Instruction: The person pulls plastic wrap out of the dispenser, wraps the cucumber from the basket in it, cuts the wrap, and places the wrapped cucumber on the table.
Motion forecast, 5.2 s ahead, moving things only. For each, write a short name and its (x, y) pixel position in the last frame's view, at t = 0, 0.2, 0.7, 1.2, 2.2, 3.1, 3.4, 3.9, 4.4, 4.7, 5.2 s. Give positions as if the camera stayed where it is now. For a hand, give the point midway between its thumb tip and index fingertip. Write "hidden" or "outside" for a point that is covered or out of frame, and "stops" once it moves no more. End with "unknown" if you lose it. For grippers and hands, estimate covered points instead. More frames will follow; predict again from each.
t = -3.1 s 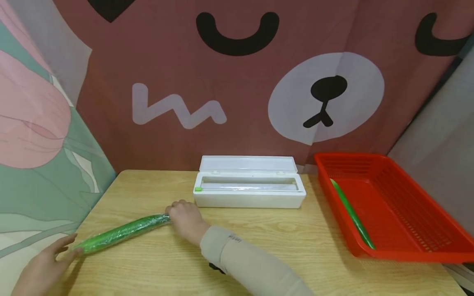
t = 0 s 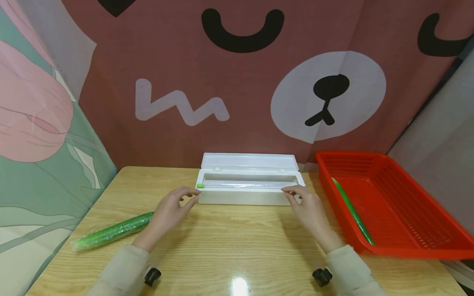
clear plastic wrap sheet: hidden hidden (248, 186) (248, 185) (248, 185) (248, 179) (248, 179) (248, 177) stops
left hand: (201, 197) (202, 193) (206, 186) (212, 185) (213, 183) (212, 175) (211, 174) (211, 171) (211, 168) (210, 167) (210, 164)
right hand: (286, 193) (292, 190) (295, 185) (286, 182) (285, 182) (287, 174) (288, 173) (289, 170) (290, 168) (289, 167) (291, 163)

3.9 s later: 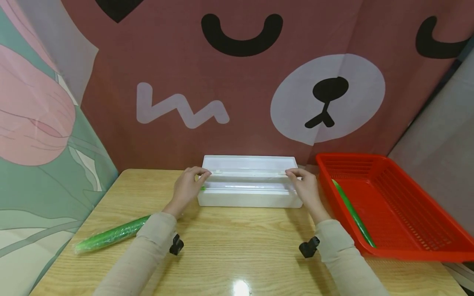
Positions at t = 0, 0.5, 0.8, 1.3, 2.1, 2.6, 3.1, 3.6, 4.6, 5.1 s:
clear plastic wrap sheet: (248, 179) (248, 179) (248, 178) (249, 176) (251, 173) (250, 172) (251, 171) (251, 169) (252, 166) (251, 164)
left hand: (212, 173) (211, 171) (211, 169) (211, 166) (211, 161) (210, 158) (210, 155) (209, 152) (209, 144) (209, 140)
right hand: (290, 172) (290, 170) (290, 168) (291, 165) (296, 161) (297, 156) (297, 153) (298, 150) (300, 144) (302, 140)

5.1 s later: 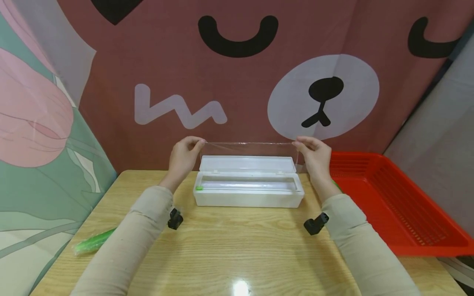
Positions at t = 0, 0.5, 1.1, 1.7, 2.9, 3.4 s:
clear plastic wrap sheet: (249, 164) (249, 162) (249, 160) (250, 157) (250, 154) (250, 152)
left hand: (206, 140) (206, 137) (205, 133) (205, 128) (203, 121) (203, 119)
right hand: (298, 140) (299, 136) (301, 131) (301, 127) (302, 120) (305, 117)

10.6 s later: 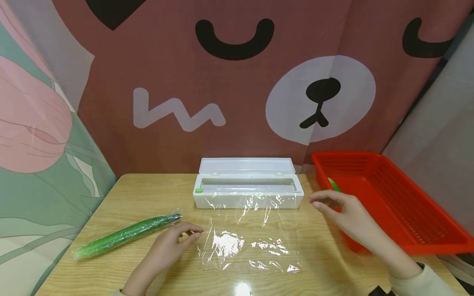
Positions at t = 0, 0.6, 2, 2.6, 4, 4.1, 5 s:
green cucumber with pale tip: (337, 189) (337, 189) (337, 189) (341, 206) (344, 185) (344, 182) hidden
right hand: (313, 202) (329, 173) (336, 173) (338, 186) (343, 167) (343, 165) (323, 156)

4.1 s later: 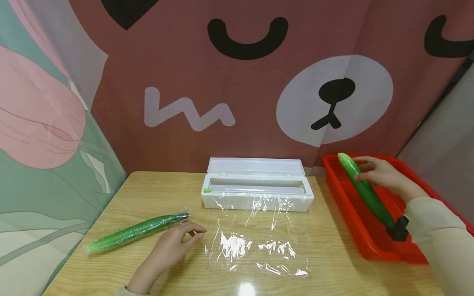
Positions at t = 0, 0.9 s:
green cucumber with pale tip: (366, 192) (354, 184)
right hand: (355, 169) (335, 159)

